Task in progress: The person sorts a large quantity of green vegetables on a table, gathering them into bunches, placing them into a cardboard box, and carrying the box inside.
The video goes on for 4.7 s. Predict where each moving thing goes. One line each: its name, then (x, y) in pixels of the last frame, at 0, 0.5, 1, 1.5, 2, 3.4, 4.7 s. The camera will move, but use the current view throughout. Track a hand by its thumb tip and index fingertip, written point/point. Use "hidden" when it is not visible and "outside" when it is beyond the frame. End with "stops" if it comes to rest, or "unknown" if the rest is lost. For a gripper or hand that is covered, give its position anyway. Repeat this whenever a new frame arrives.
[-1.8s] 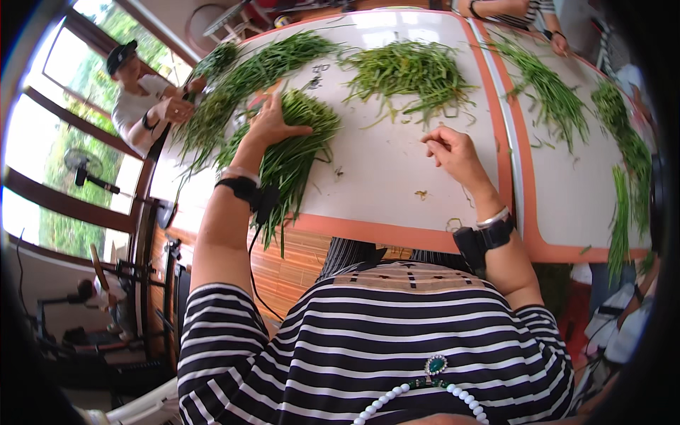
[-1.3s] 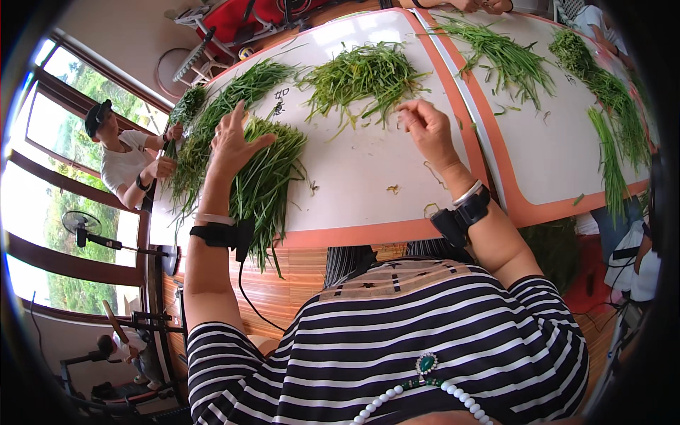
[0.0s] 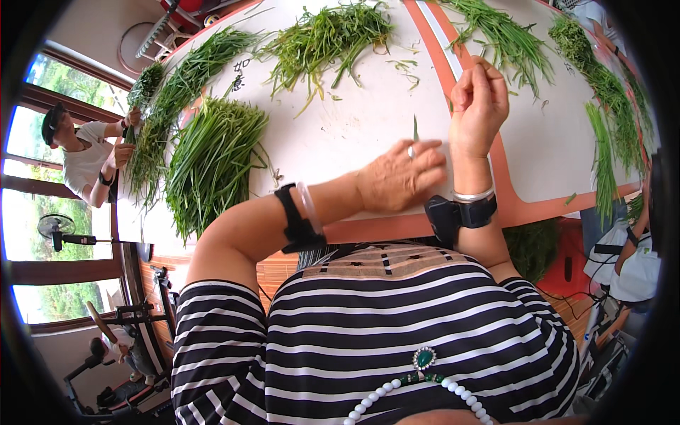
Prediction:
pile of yellowish-green vegetable trimmings: (324, 38) (324, 38) (330, 31) (335, 32) (342, 24) stops
left hand: (428, 192)/(440, 175) (437, 181)/(452, 150) (309, 55)/(264, 47) (300, 28)/(272, 28) (344, 49)/(309, 31) (332, 125)/(327, 138) (453, 228)/(469, 212)
right hand: (479, 66)/(471, 59) (459, 68)/(451, 64) (437, 72)/(429, 69) (430, 75)/(423, 73) (422, 75)/(416, 75) (390, 90)/(388, 86) (495, 284)/(501, 280)

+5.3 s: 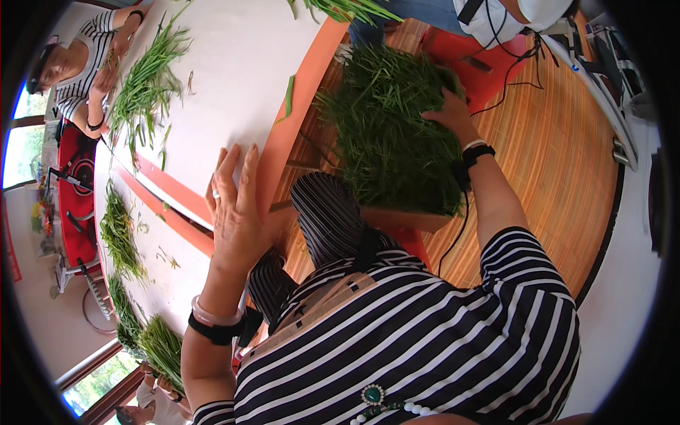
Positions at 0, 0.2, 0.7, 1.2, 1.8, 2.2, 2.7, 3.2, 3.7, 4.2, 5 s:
large loose bunch of long green leaves: (402, 127) (402, 127) (402, 127) (404, 121) (408, 129) (403, 121) (397, 119) (405, 115) (398, 132) (452, 111) (492, 127)
left hand: (288, 211)/(256, 147) (281, 209)/(251, 152) (286, 216)/(252, 162) (290, 214)/(252, 161) (284, 208)/(253, 156) (280, 208)/(248, 155) (290, 206)/(254, 157) (286, 196)/(256, 145) (295, 251)/(261, 220) (232, 319)/(216, 311) (432, 137)/(358, 12)
right hand: (425, 115)/(442, 85) (409, 111)/(428, 73) (391, 130)/(402, 88) (418, 109)/(414, 90) (417, 151)/(427, 124) (368, 141)/(392, 105) (394, 123)/(393, 103) (430, 139)/(438, 114) (441, 122)/(449, 101) (485, 110)/(499, 95) (552, 113)/(542, 95)

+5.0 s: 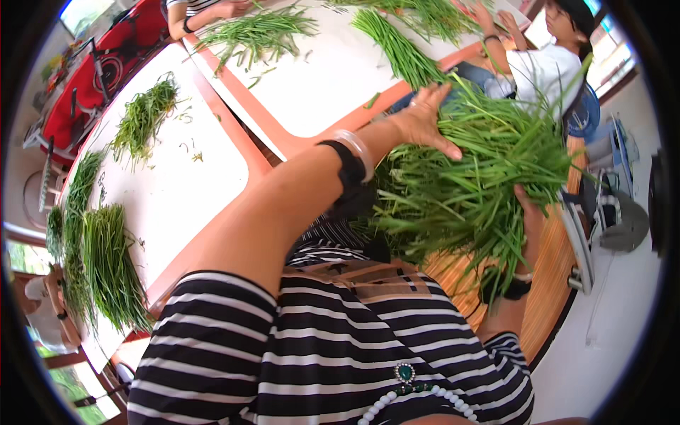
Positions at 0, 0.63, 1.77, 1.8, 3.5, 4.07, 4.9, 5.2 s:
large loose bunch of long green leaves: (487, 170) (499, 72) (193, 159) (193, 159) (190, 150) (199, 129) (207, 106) (197, 119)
left hand: (454, 159)/(444, 83) (466, 58)/(459, 61) (162, 116)/(171, 97) (165, 111)/(175, 92) (92, 336)/(88, 331) (184, 259)/(163, 237) (191, 226)/(174, 212) (167, 252)/(153, 241)
right hand: (524, 190)/(521, 180) (529, 70)/(506, 67) (193, 143)/(174, 158) (193, 146)/(174, 160) (193, 132)/(167, 138) (197, 113)/(172, 124) (249, 89)/(203, 89) (225, 108)/(185, 107)

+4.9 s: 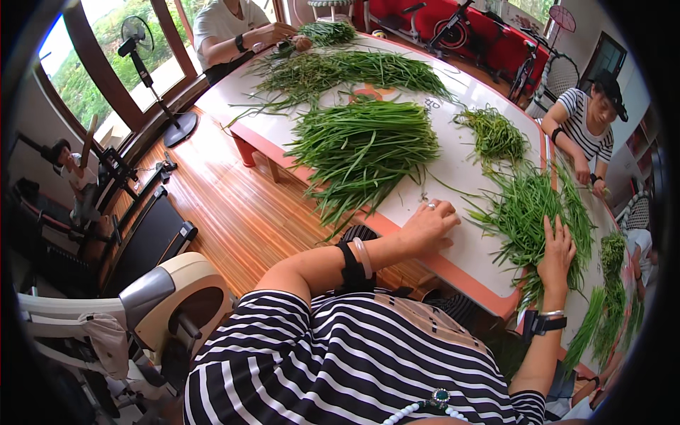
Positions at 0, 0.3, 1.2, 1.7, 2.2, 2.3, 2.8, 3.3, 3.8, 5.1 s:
large loose bunch of long green leaves: (529, 212) (527, 215) (537, 223) stops
left hand: (448, 242)/(457, 222) (413, 219)/(418, 199) (344, 146)/(332, 144) (312, 143)/(306, 144) (324, 117)/(316, 117) (318, 112)/(313, 114) (281, 68)/(286, 69) (445, 118)/(442, 122) (511, 98)/(505, 89) (412, 169)/(410, 172)
right hand: (555, 255)/(550, 216) (549, 251)/(546, 217) (456, 220)/(449, 208) (445, 216)/(437, 206) (455, 237)/(448, 227) (458, 239)/(451, 228) (459, 236)/(453, 226) (478, 247)/(474, 239) (505, 287)/(504, 277) (486, 205)/(474, 196)

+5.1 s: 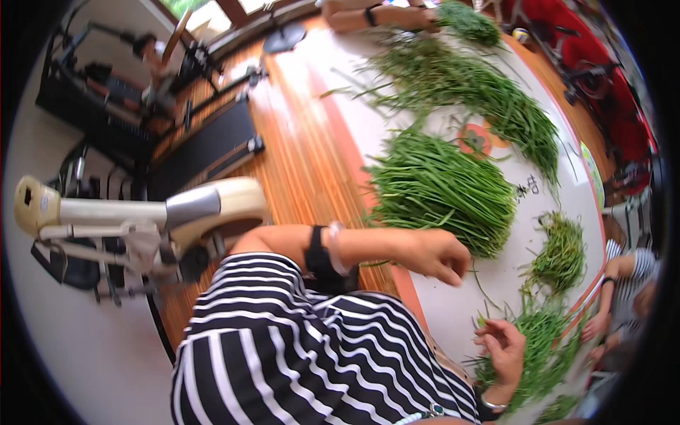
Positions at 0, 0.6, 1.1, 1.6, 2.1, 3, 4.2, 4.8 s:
left hand: (455, 284)/(455, 279) (294, 189)/(295, 188) (317, 118)/(317, 121) (295, 95)/(297, 96) (252, 85)/(254, 87) (230, 29)/(230, 32) outside outside
right hand: (487, 337)/(488, 322) (398, 210)/(397, 201) (412, 165)/(407, 159) (357, 145)/(362, 144) (333, 110)/(337, 107) (286, 5)/(286, 7) outside outside

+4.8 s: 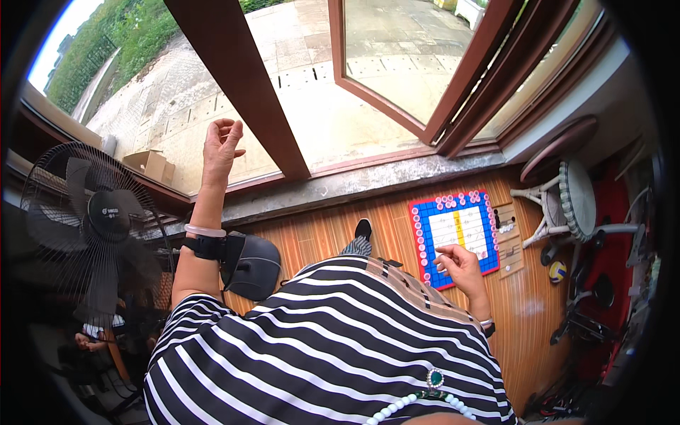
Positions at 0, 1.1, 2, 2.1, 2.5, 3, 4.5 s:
open cardboard box with plant scraps: (150, 167) (150, 167) (150, 167) (150, 167) (150, 167) (141, 174) (193, 88)
left hand: (241, 122)/(233, 124) (278, 84)/(267, 109) (263, 112)/(274, 121) (250, 113)/(260, 121) (214, 114)/(224, 116) (208, 102)/(216, 100) (217, 59)/(213, 64)
right hand: (442, 257)/(438, 251) (322, 47)/(320, 50) (223, 69)/(225, 72) (212, 75)/(214, 78) (165, 114)/(166, 117) (155, 152)/(149, 156) (187, 53)/(186, 54)

